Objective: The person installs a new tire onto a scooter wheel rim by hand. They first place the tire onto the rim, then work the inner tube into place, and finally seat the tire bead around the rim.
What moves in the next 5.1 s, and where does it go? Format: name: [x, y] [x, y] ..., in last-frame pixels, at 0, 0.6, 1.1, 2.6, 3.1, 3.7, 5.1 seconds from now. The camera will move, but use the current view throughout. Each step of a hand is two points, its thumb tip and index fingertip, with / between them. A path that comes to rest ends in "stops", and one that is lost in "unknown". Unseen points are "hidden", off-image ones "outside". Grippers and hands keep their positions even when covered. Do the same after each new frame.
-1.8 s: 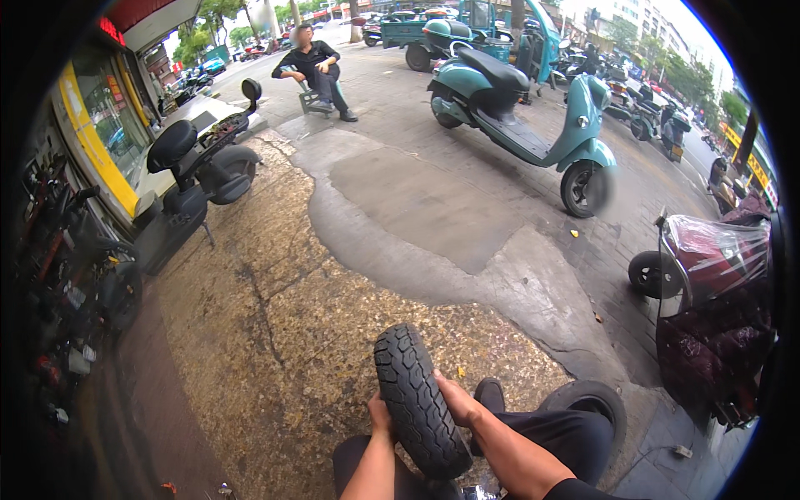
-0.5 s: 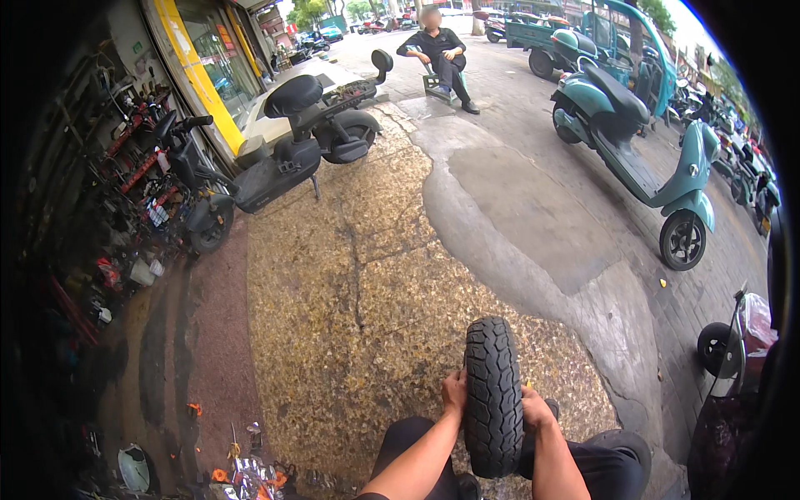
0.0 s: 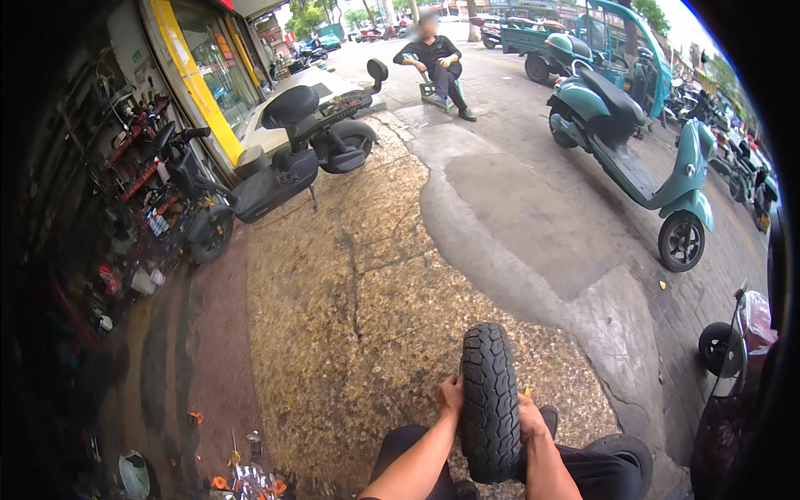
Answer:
black scooter tire on metal rim: [490, 401] [486, 402] [477, 403] [495, 401] [486, 400] [485, 400] [475, 394]
left hand: [459, 372]/[459, 378] [458, 372]/[453, 377] [446, 382]/[451, 386] [476, 395]/[478, 388] [461, 384]/[466, 386] [460, 386]/[467, 383] [444, 377]/[453, 375]
right hand: [496, 405]/[493, 393] [505, 405]/[491, 395] [501, 398]/[478, 401] [525, 391]/[499, 389] [510, 384]/[488, 391] [510, 381]/[491, 395] [496, 406]/[478, 412]

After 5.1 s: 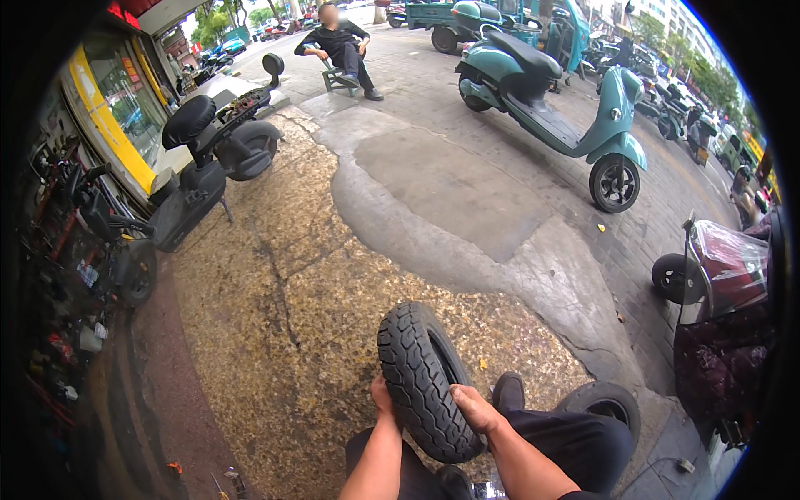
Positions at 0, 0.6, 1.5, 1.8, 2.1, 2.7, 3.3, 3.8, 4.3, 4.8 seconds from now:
black scooter tire on metal rim: [428, 381] [426, 379] [413, 378] [413, 383] [421, 381] [430, 384] [440, 389] [446, 383] [456, 364] [440, 371]
left hand: [391, 370]/[400, 365] [385, 366]/[392, 364] [359, 363]/[379, 355] [363, 387]/[369, 381] [397, 381]/[390, 366] [430, 402]/[412, 376] [446, 416]/[420, 389] [429, 413]/[418, 388] [416, 388]/[423, 373] [394, 374]/[380, 371]
right hand: [452, 390]/[436, 398] [448, 395]/[441, 417] [426, 399]/[424, 414] [415, 397]/[419, 393] [412, 380]/[412, 354] [425, 362]/[428, 342] [448, 343]/[435, 348] [462, 344]/[439, 351] [449, 349]/[443, 364] [407, 367]/[414, 378]

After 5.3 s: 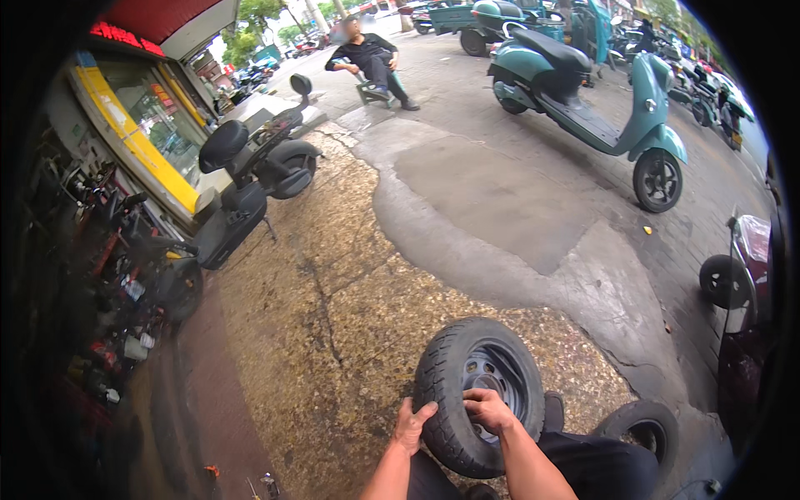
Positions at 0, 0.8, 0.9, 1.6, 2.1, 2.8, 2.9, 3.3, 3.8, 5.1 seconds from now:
black scooter tire on metal rim: [479, 394] [480, 391] [481, 392] [484, 384] [487, 381] [498, 376] [501, 375] [510, 370] [507, 371] [502, 373]
left hand: [433, 403]/[425, 393] [443, 400]/[430, 386] [444, 399]/[431, 386] [457, 378]/[442, 369] [448, 369]/[442, 364] [453, 350]/[448, 348] [449, 351]/[456, 347] [451, 367]/[462, 357] [460, 380]/[461, 363] [484, 392]/[486, 382]
right hand: [461, 404]/[458, 403] [450, 407]/[454, 401] [451, 406]/[454, 401] [479, 380]/[480, 384] [475, 375]/[477, 386] [605, 308]/[601, 306] [573, 347]/[569, 343] [508, 408]/[517, 374] [506, 404]/[505, 393] [505, 398]/[508, 388]

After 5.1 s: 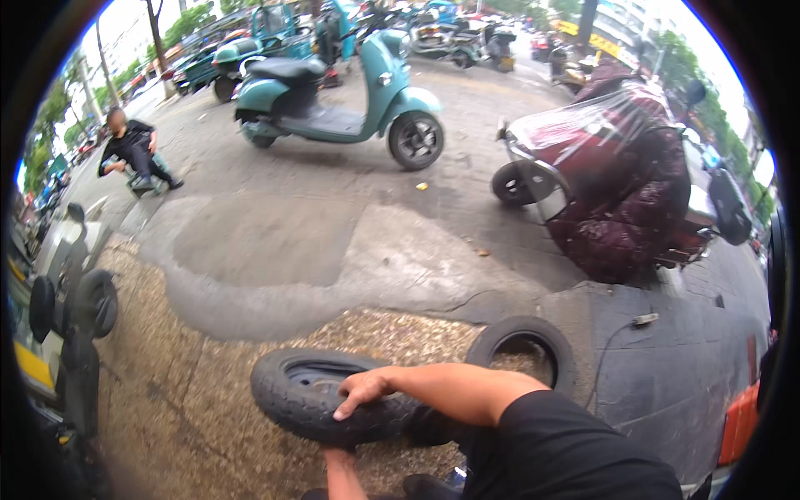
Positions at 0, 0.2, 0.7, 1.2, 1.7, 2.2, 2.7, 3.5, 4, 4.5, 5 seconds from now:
black scooter tire on metal rim: [331, 394] [329, 395] [326, 391] [329, 391] [331, 390] [332, 399] [320, 421] [325, 413] [330, 407] [328, 406] [326, 402]
left hand: [330, 416]/[330, 406] [336, 417]/[335, 407] [334, 410]/[334, 400] [320, 408]/[326, 396] [353, 408]/[354, 399] [339, 417]/[339, 407] [280, 447]/[293, 434] [277, 433]/[297, 421] [312, 426]/[298, 416] [302, 419]/[302, 409] [307, 416]/[301, 402]
right hand: [340, 414]/[346, 401] [345, 413]/[346, 397] [346, 403]/[349, 394] [350, 403]/[353, 393] [351, 395]/[358, 388] [327, 402]/[343, 397] [296, 420]/[313, 426] [324, 424]/[310, 423] [331, 414]/[320, 412] [327, 411]/[318, 413] [324, 408]/[316, 408]

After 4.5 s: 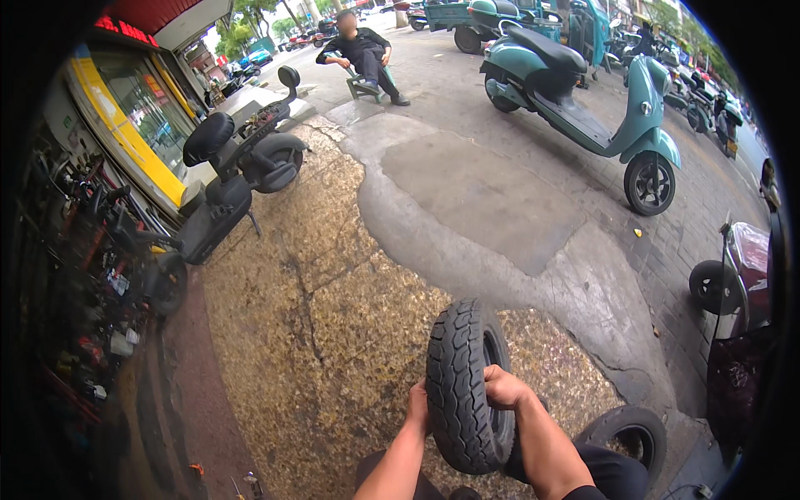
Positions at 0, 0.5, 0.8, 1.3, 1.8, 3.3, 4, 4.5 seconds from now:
black scooter tire on metal rim: [470, 385] [476, 382] [472, 384] [474, 377] [470, 380] [475, 374] [465, 367] [461, 363]
left hand: [436, 380]/[443, 371] [447, 383]/[450, 366] [431, 377]/[447, 375] [439, 368]/[449, 359] [443, 368]/[441, 354] [481, 360]/[449, 332] [446, 340]/[426, 323] [442, 334]/[421, 321]
right hand: [467, 389]/[459, 386] [473, 388]/[465, 382] [458, 391]/[447, 382] [465, 380]/[459, 373] [459, 384]/[451, 377] [469, 369]/[465, 358] [449, 357]/[438, 349] [455, 375]/[447, 349]

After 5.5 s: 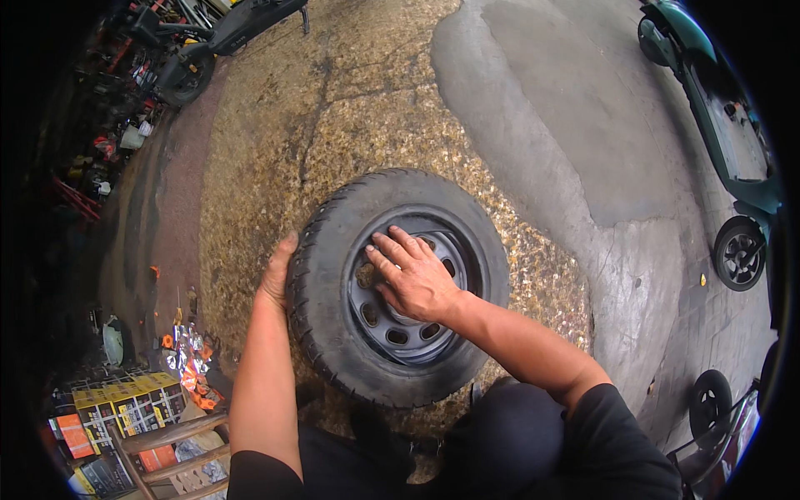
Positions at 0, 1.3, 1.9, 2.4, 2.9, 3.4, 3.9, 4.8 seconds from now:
black scooter tire on metal rim: [399, 286] [397, 305] [405, 317] [409, 318] [408, 319] [409, 319] [405, 318] [410, 328]
left hand: [292, 230]/[325, 234] [336, 317]/[291, 286] [344, 320]/[304, 283] [347, 321]/[307, 283] [347, 320]/[308, 283] [349, 324]/[309, 291] [369, 324]/[344, 302] [350, 361]/[322, 365]
right hand: [383, 288]/[369, 249] [382, 375]/[383, 366] [368, 376]/[362, 366] [373, 362]/[361, 353] [369, 366]/[362, 355] [377, 364]/[361, 352] [427, 327]/[427, 319] [429, 387]/[424, 386]

